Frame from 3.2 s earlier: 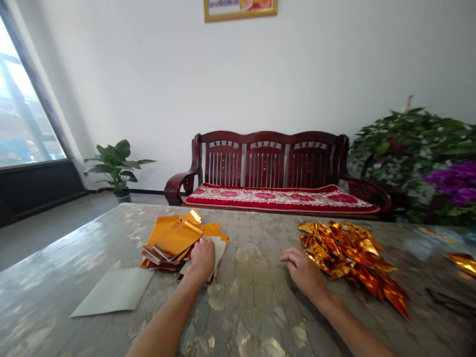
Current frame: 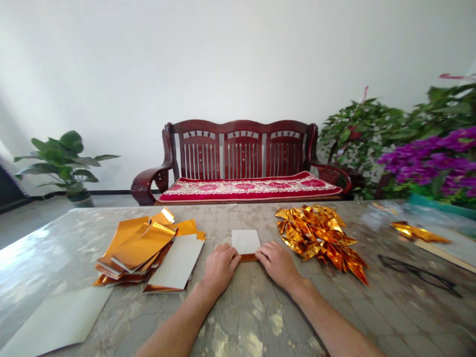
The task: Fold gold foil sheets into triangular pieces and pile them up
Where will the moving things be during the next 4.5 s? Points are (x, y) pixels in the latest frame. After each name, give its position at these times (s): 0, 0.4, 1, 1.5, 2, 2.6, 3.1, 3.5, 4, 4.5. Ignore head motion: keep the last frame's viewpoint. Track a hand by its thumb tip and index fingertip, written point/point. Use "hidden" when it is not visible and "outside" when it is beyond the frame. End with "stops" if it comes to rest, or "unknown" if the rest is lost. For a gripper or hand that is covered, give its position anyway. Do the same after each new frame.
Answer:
gold foil sheet with white back: (246, 245) (246, 245) (246, 245) (246, 246) (246, 246) (246, 245) (246, 245) (246, 245) (246, 245) (235, 249)
left hand: (239, 255)/(236, 261) (239, 255)/(236, 261) (237, 254)/(232, 260) (236, 254)/(231, 260) (236, 254)/(229, 260) (237, 255)/(231, 256) (245, 266)/(247, 267) (246, 269)/(251, 264) (239, 270)/(240, 269) (241, 274)/(245, 274)
right hand: (257, 251)/(258, 259) (258, 252)/(258, 259) (258, 252)/(260, 258) (258, 253)/(260, 258) (258, 253)/(260, 258) (258, 253)/(260, 257) (258, 254)/(259, 256) (254, 253)/(259, 254) (261, 252)/(264, 251) (266, 249)/(264, 251)

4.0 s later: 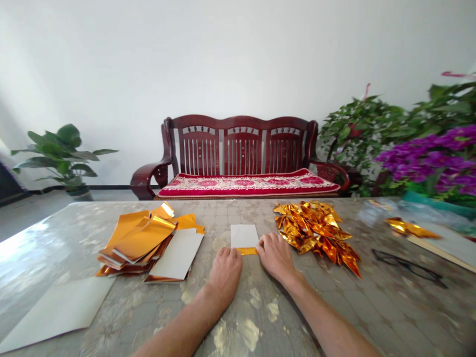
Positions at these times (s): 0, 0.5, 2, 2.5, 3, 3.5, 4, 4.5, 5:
gold foil sheet with white back: (245, 239) (233, 242) (240, 239) stops
left hand: (237, 262)/(239, 261) (240, 266)/(243, 266) (239, 249)/(240, 254) (239, 250)/(238, 256) (236, 246)/(235, 252) (234, 245)/(233, 248) (236, 246)/(233, 246) (235, 245)/(232, 246) (238, 247)/(239, 246)
right hand: (259, 246)/(262, 245) (264, 243)/(262, 245) (251, 249)/(251, 250) (253, 250)/(255, 254) (254, 246)/(254, 250) stops

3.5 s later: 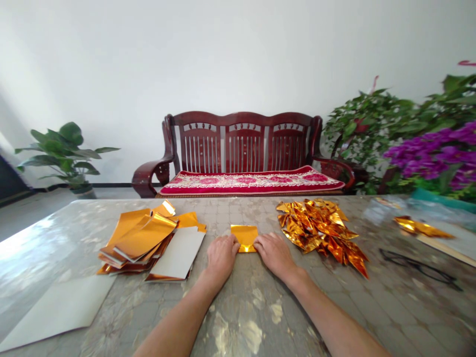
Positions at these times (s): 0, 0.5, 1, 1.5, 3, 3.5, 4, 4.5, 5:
gold foil sheet with white back: (245, 239) (244, 238) (244, 238) (244, 238) (234, 243) (238, 249) (241, 267) (240, 269) (245, 263)
left hand: (236, 244)/(235, 246) (238, 245)/(235, 245) (237, 244)/(235, 244) (240, 245)/(241, 244) (240, 266)/(242, 266) (248, 271)/(251, 270) (240, 248)/(237, 231) (235, 250)/(234, 247) (240, 246)/(241, 244)
right hand: (256, 244)/(256, 247) (256, 244)/(257, 246) (256, 245)/(256, 246) (256, 245)/(256, 246) (266, 237)/(266, 244) (255, 249)/(256, 247) (252, 253)/(252, 255) (252, 253)/(251, 256) (256, 249)/(253, 250)

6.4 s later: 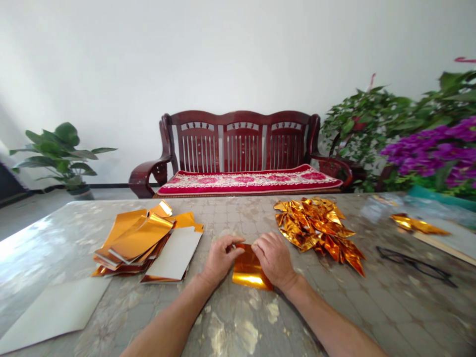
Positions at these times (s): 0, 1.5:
gold foil sheet with white back: (250, 267) (238, 241)
right hand: (254, 242)/(256, 252) (243, 254)/(247, 251)

